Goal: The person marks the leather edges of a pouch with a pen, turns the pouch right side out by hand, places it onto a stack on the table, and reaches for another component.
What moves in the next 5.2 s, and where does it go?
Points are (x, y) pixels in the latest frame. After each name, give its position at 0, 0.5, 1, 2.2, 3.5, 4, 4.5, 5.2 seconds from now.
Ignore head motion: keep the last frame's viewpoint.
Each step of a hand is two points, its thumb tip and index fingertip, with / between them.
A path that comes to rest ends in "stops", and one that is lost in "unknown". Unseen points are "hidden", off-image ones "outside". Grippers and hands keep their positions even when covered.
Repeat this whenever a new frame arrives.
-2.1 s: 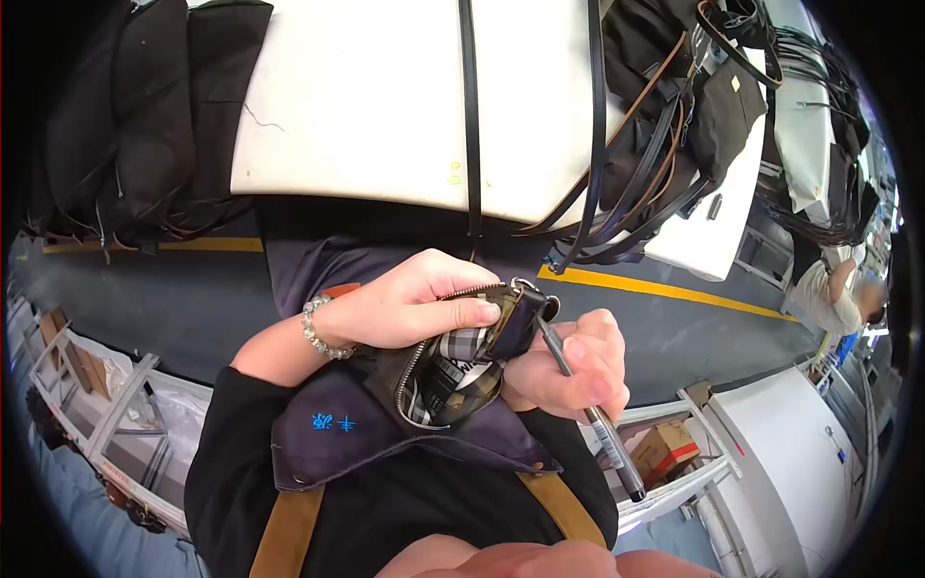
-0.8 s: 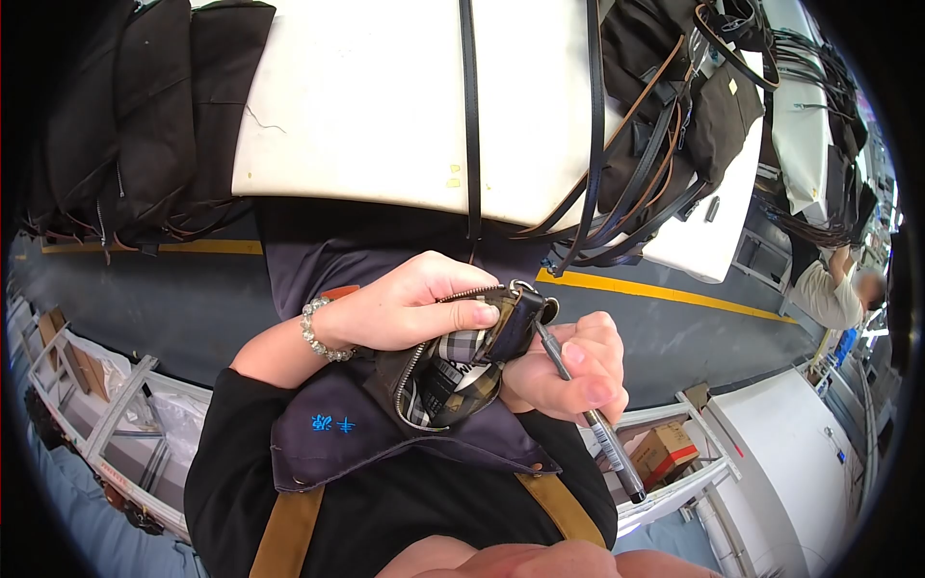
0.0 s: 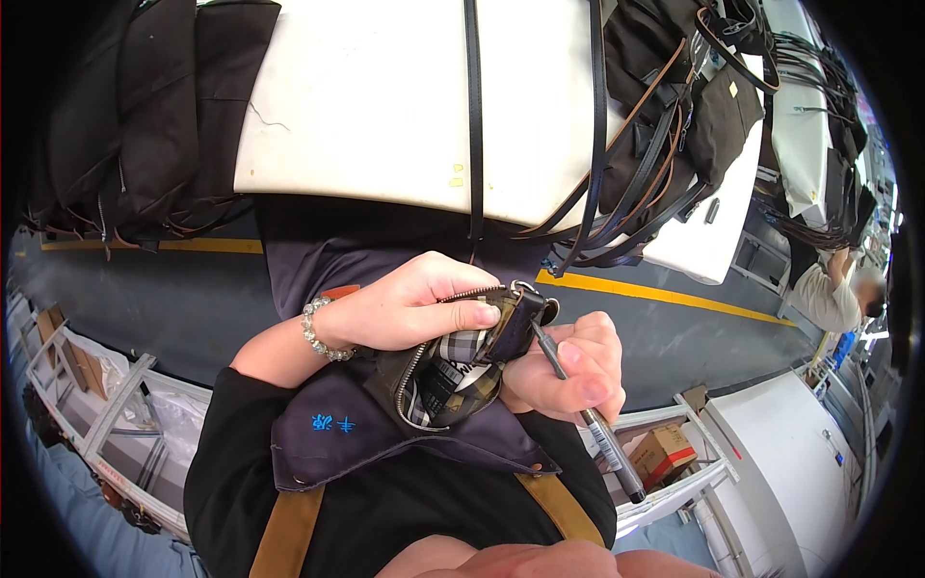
left hand: (494, 319)/(510, 319) (497, 317)/(494, 326) (496, 317)/(496, 324) (492, 316)/(504, 321) (492, 312)/(491, 323) (491, 313)/(486, 323) (492, 314)/(489, 323) (487, 317)/(501, 319)
right hand: (563, 347)/(576, 358) (571, 351)/(578, 356) (564, 347)/(577, 360) (576, 372)/(564, 362) (544, 341)/(560, 357) (568, 375)/(560, 363) (564, 369)/(557, 360) (567, 376)/(554, 362)

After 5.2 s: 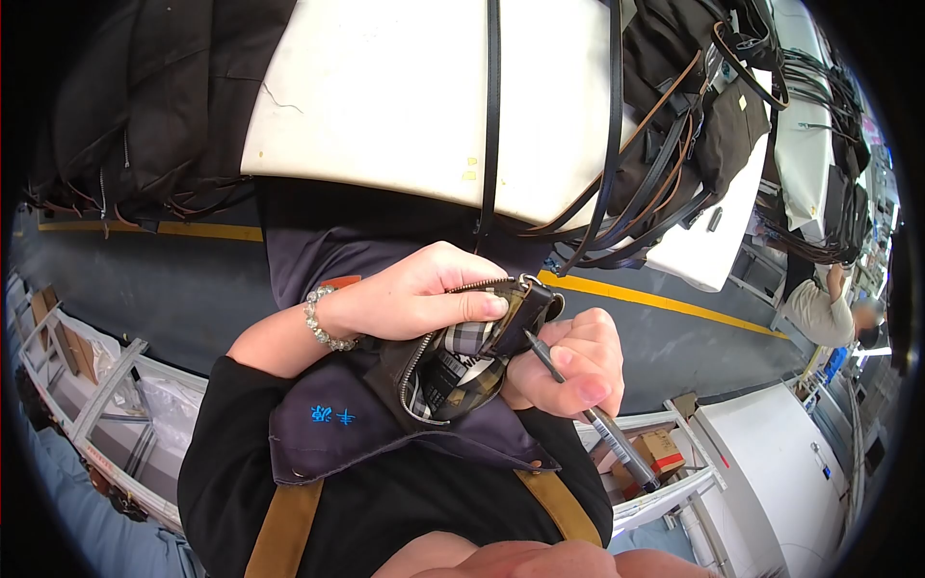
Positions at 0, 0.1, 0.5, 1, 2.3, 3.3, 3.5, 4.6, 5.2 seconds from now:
black marker pen: (591, 410) (589, 411) (587, 412) (582, 414) (572, 420) (581, 417) (578, 418) stops
right hand: (581, 371)/(566, 357) (581, 369)/(568, 357) (580, 381)/(562, 357) (574, 383)/(557, 359) (555, 379)/(546, 364) (577, 386)/(554, 363) (577, 395)/(549, 367) (573, 395)/(547, 372) (564, 391)/(548, 369)

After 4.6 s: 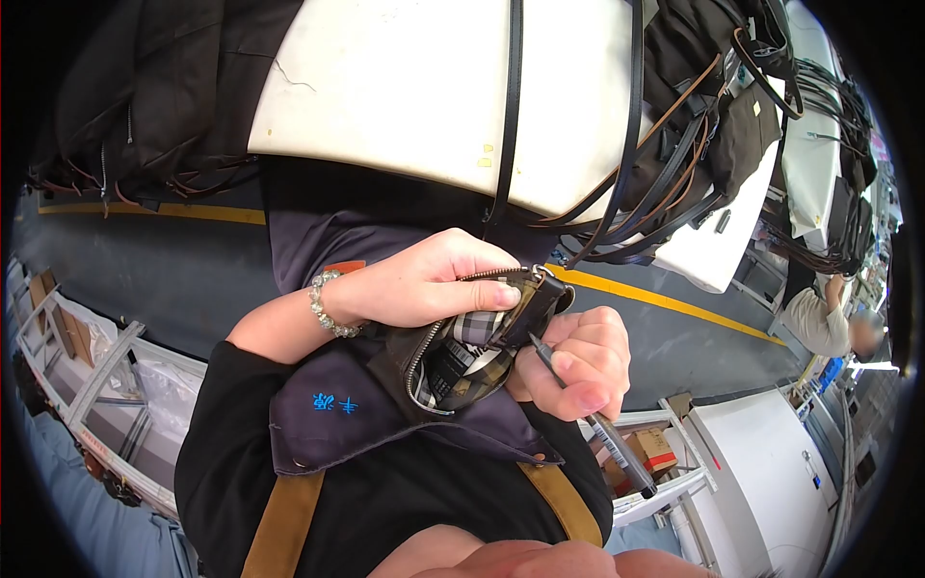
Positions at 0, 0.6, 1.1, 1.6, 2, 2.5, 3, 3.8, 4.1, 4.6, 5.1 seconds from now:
black marker pen: (593, 415) (591, 418) (586, 421) (581, 419) (578, 420) (575, 422) (576, 421) (572, 420) (569, 419) stops
right hand: (589, 389)/(561, 365) (579, 384)/(562, 362) (558, 360)/(561, 366) (568, 384)/(556, 358) unknown

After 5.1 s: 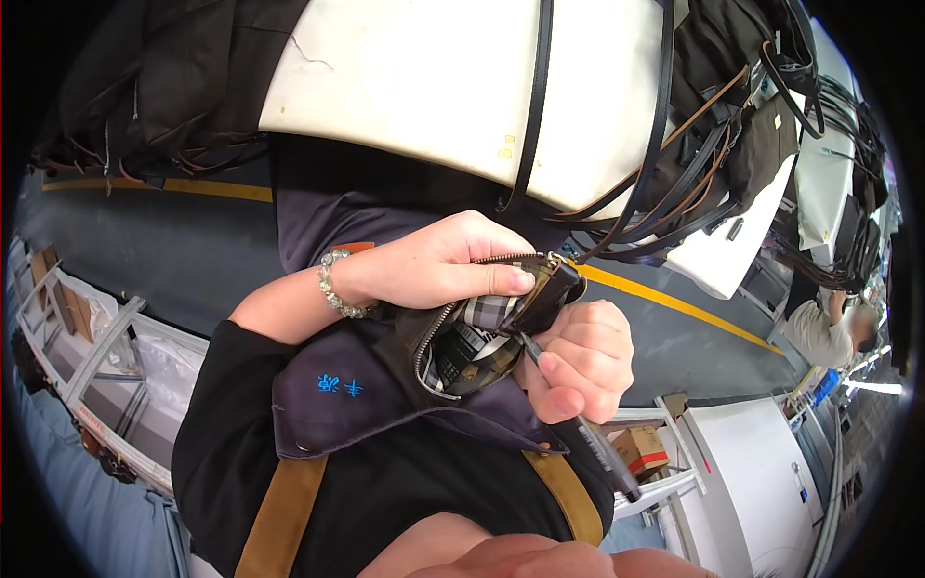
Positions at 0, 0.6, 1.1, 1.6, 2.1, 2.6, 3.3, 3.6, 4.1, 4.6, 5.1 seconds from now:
olive zip pouch with plaid lining and leather tabs: (474, 332) (470, 344) (466, 351) (461, 352) (455, 354) (452, 356) (449, 360) stops
black marker pen: (580, 416) (611, 415) (606, 420) (598, 424) (589, 432) (587, 432) (584, 439) (552, 456) (557, 449) (550, 453) (574, 449)
left hand: (525, 288)/(531, 290) (525, 295)/(530, 306) (521, 301)/(530, 311) (512, 309)/(527, 310) (504, 311)/(518, 313) (502, 312)/(516, 314) (506, 314)/(510, 323) (512, 317)/(501, 329) (511, 317)/(502, 329) unknown
right hand: (570, 381)/(560, 362) (605, 388)/(584, 365) (593, 388)/(573, 367) (574, 388)/(561, 372) (563, 394)/(548, 377) (535, 383)/(549, 383) (576, 416)/(554, 390) (544, 436)/(534, 399) (542, 418)/(533, 388) (536, 414)/(529, 390) (587, 445)/(559, 405)

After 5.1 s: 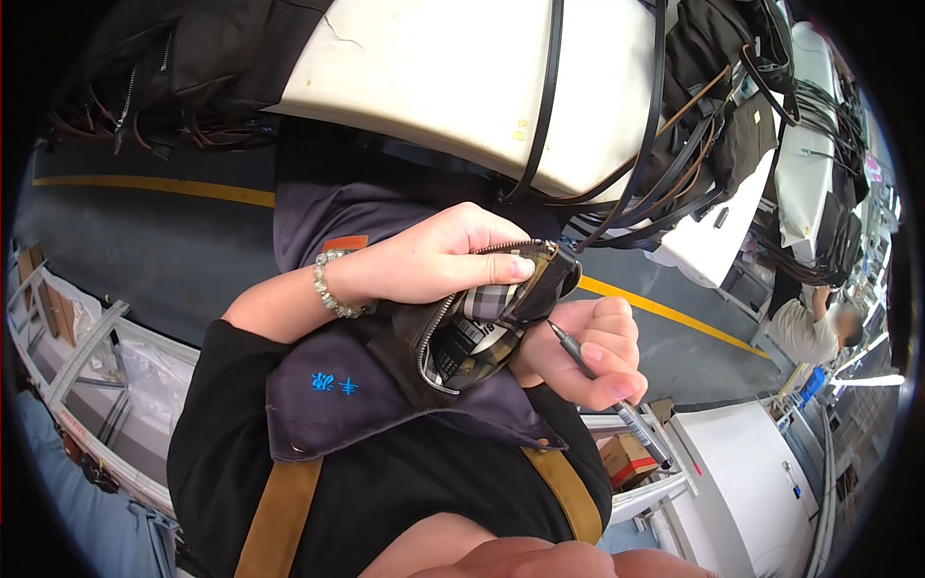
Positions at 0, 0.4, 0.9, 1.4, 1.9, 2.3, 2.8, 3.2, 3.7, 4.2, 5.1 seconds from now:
olive zip pouch with plaid lining and leather tabs: (474, 321) (466, 305) (395, 216) (407, 187) (419, 161) (414, 148) (401, 120) (384, 118) (383, 126) (367, 142) (314, 208)
black marker pen: (610, 394) (625, 392) (505, 332) (525, 277) (535, 213) (534, 264) (498, 286) (503, 292) (494, 281) (495, 269) (443, 411)
left hand: (530, 270)/(534, 283) (500, 226)/(525, 242) (355, 78)/(406, 83) (374, 52)/(380, 14) (412, 276)/(454, 177) (369, 229)/(408, 201) (380, 228)/(393, 231) (402, 250)/(410, 271) (391, 240)/(395, 242) (383, 216)/(358, 168) (393, 295)/(387, 263)
right hand: (623, 388)/(590, 352) (631, 416)/(628, 360) (466, 303)/(451, 300) (468, 256)/(470, 247) (479, 191)/(504, 172) (480, 222)/(499, 224) (443, 260)/(469, 249) (445, 247)/(470, 243) (444, 240)/(464, 222) (407, 255)/(454, 206) (357, 364)/(404, 373)

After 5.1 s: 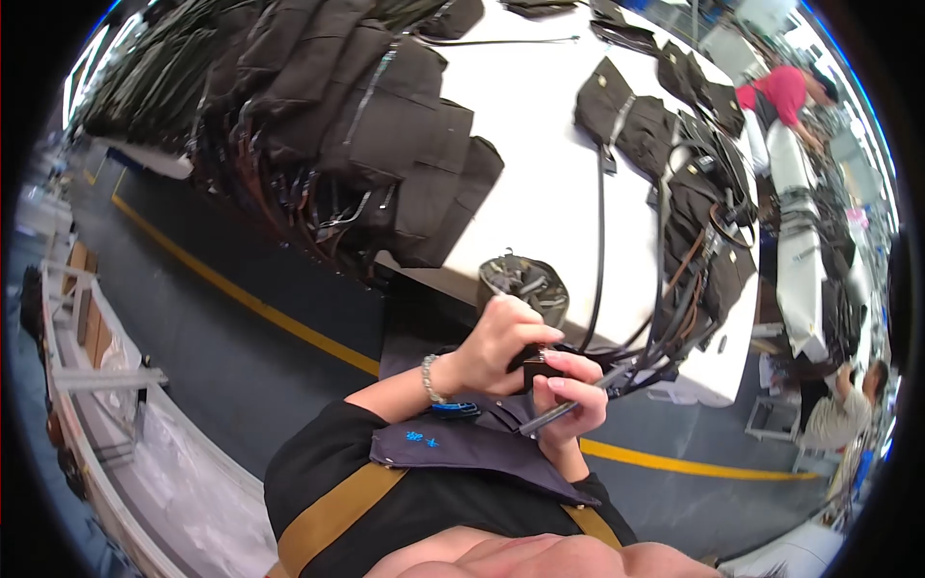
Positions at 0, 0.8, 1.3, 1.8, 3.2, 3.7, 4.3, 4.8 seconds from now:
olive zip pouch with plaid lining and leather tabs: (523, 308) (512, 293) (532, 318) (536, 322) (536, 380) stops
black marker pen: (574, 400) (611, 342) (599, 342) (619, 335) (639, 447) (630, 428) (627, 452) (629, 444)
left hand: (539, 363)/(552, 333) (562, 344)/(566, 328) (565, 341)/(557, 332) (554, 339)/(548, 333) (555, 453)/(558, 439) (556, 429)/(549, 425) (554, 429)/(542, 436) (553, 431)/(545, 437)
right hand: (531, 382)/(558, 378) (571, 323)/(595, 317) (567, 319)/(592, 324) (581, 314)/(610, 329) (637, 486)/(631, 459) (635, 451)/(617, 413) (626, 441)/(606, 428) (627, 437)/(604, 419)

